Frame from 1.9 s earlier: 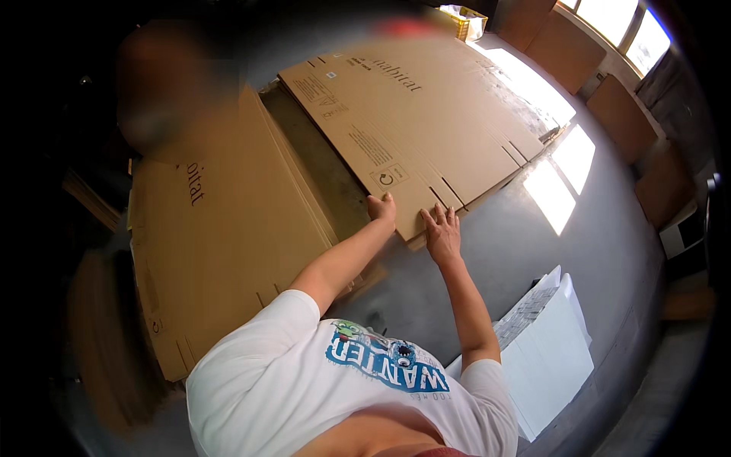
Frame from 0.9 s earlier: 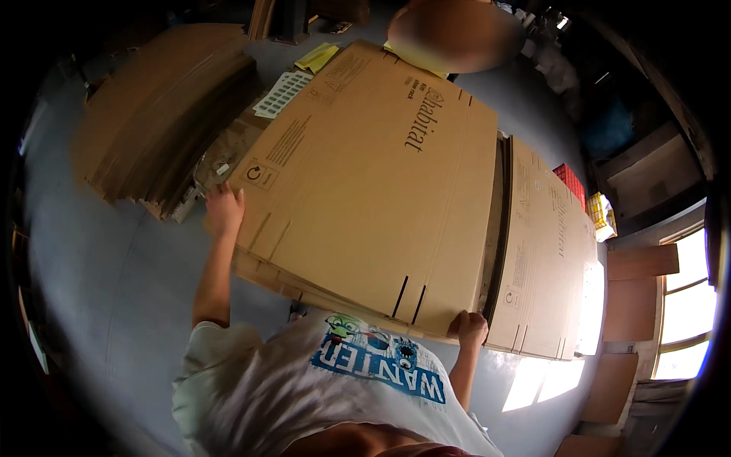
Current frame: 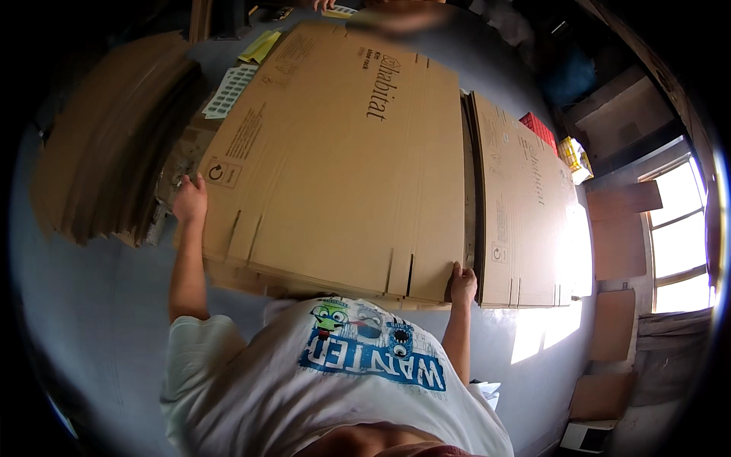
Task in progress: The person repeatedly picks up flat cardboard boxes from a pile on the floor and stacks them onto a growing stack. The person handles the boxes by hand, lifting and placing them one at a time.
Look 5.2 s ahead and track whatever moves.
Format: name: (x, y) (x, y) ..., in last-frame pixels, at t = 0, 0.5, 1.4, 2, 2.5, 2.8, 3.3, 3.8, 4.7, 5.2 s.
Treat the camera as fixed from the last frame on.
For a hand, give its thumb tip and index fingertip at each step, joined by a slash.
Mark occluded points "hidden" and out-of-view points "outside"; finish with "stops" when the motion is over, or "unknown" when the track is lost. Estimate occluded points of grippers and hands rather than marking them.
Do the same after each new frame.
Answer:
flat brown cardboard box: (345, 162) (348, 160) (346, 163) (346, 165) (345, 164) (346, 164) (347, 162) (351, 152) (545, 239) (538, 230)
left hand: (200, 175)/(188, 179) (202, 175)/(189, 180) (202, 174)/(189, 181) (201, 175)/(188, 179) (201, 174)/(188, 180) (201, 174)/(188, 178) (202, 174)/(189, 181) (199, 170)/(189, 177) (493, 238)/(487, 233) (412, 212)/(412, 207)
right hand: (456, 263)/(459, 275) (455, 263)/(460, 275) (455, 263)/(460, 275) (455, 263)/(460, 274) (456, 263)/(460, 274) (455, 263)/(459, 274) (456, 263)/(460, 274) (458, 264)/(462, 269) (512, 300)/(504, 297) (502, 293)/(495, 296)

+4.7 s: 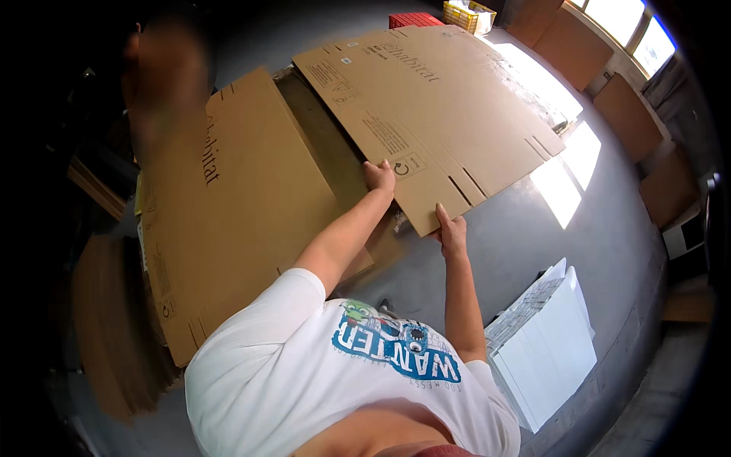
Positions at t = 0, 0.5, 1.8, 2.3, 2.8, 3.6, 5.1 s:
flat brown cardboard box: (434, 112) (423, 111) (373, 101) (373, 101) (373, 101) (373, 101) hidden
flat brown cardboard box: (234, 211) (234, 211) (203, 245) (202, 244) (204, 246) (203, 238) (428, 112)
left hand: (384, 162)/(375, 164) (263, 232)/(263, 227) (176, 330)/(165, 337) (175, 329)/(165, 336) (175, 329)/(165, 336) (174, 328)/(165, 333) (355, 188)/(350, 178)
right hand: (441, 204)/(437, 205) (443, 199)/(443, 206) (355, 227)/(374, 216) (350, 228)/(371, 217) (350, 227)/(371, 217) (354, 225)/(369, 218) (430, 229)/(425, 202)

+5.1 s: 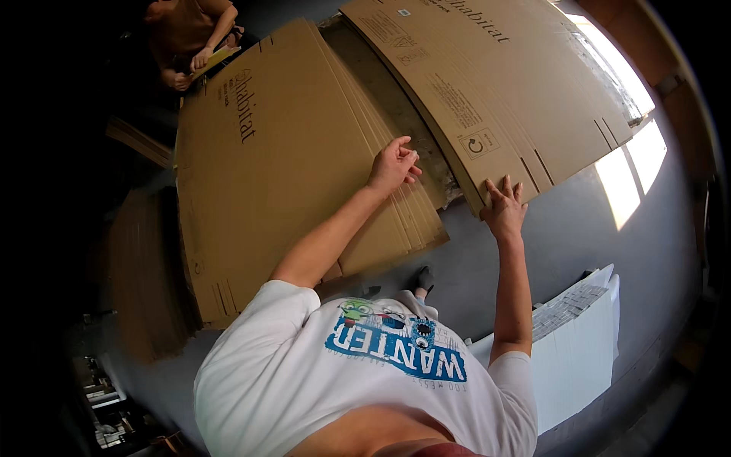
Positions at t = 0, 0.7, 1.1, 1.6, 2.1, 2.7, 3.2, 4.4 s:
flat brown cardboard box: (508, 80) (436, 60) (436, 60) (436, 60) (436, 60) (436, 60) (436, 60) hidden
flat brown cardboard box: (280, 171) (239, 199) (234, 202) (242, 199) (241, 199) (241, 195) (250, 184) (502, 78)
left hand: (414, 153)/(409, 139) (207, 286)/(199, 286) (195, 281)/(192, 284) (196, 276)/(198, 282) (195, 277)/(197, 282) (195, 276)/(198, 281) (200, 271)/(202, 277) (471, 157)/(470, 151)
right hand: (490, 214)/(490, 182) (395, 219)/(414, 206) (415, 182)/(437, 185) (414, 187)/(436, 191) (411, 189)/(433, 192) (412, 190)/(434, 189) (410, 194)/(426, 190) (481, 200)/(486, 169)

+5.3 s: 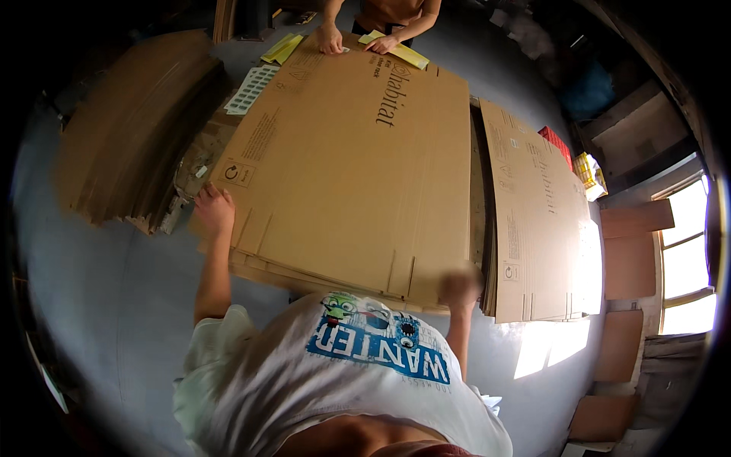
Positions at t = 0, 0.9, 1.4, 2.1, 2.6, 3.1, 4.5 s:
flat brown cardboard box: (354, 169) (349, 160) (349, 162) (368, 174) (525, 218) (554, 258) (568, 266)
left hand: (222, 191)/(208, 184) (215, 170)/(205, 176) (214, 170)/(204, 176) (206, 168)/(200, 172) (443, 200)/(439, 197) (495, 269)/(489, 268) (573, 236)/(561, 237)
right hand: (447, 276)/(458, 273) (447, 265)/(466, 264) (447, 263)/(462, 265) (461, 256)/(471, 254) (531, 283)/(557, 267) (489, 309)/(498, 292) (559, 298)/(546, 304)

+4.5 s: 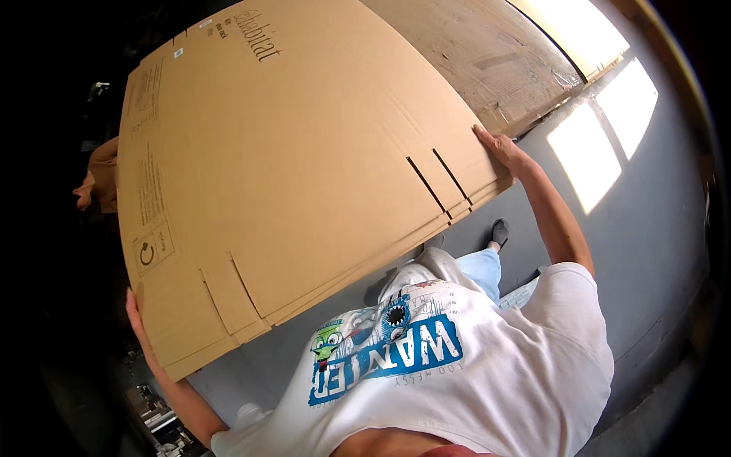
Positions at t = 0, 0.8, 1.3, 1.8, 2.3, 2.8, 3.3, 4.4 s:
bundle of flat cardboard boxes: (297, 171) outside outside (471, 5) outside outside outside (574, 17)

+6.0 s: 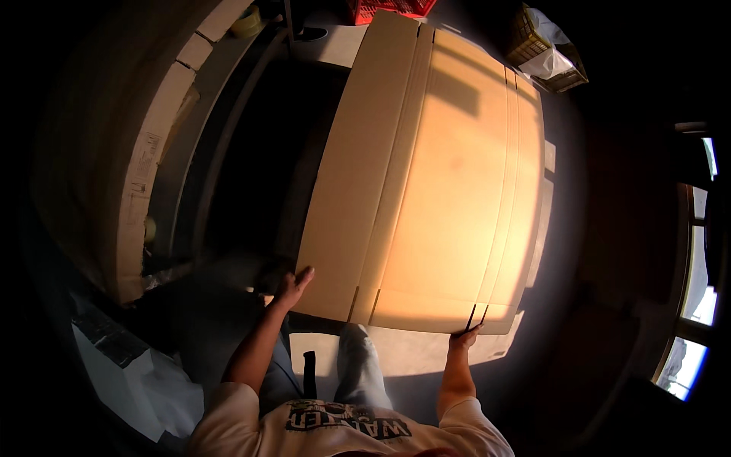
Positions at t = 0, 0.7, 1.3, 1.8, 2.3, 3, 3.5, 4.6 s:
bundle of flat cardboard boxes: (428, 183) (436, 169) (436, 169) (436, 169) (436, 169) hidden hidden hidden
left hand: (312, 271)/(310, 279) (325, 328)/(318, 307) (172, 368)/(170, 365) (154, 353)/(154, 349) (101, 258)/(106, 254) unknown
right hand: (485, 326)/(477, 315) (419, 303)/(418, 307) (113, 273)/(108, 251) (121, 278)/(115, 240) (114, 260)/(117, 227) (83, 216)/(96, 208) (72, 191)/(80, 190) unknown

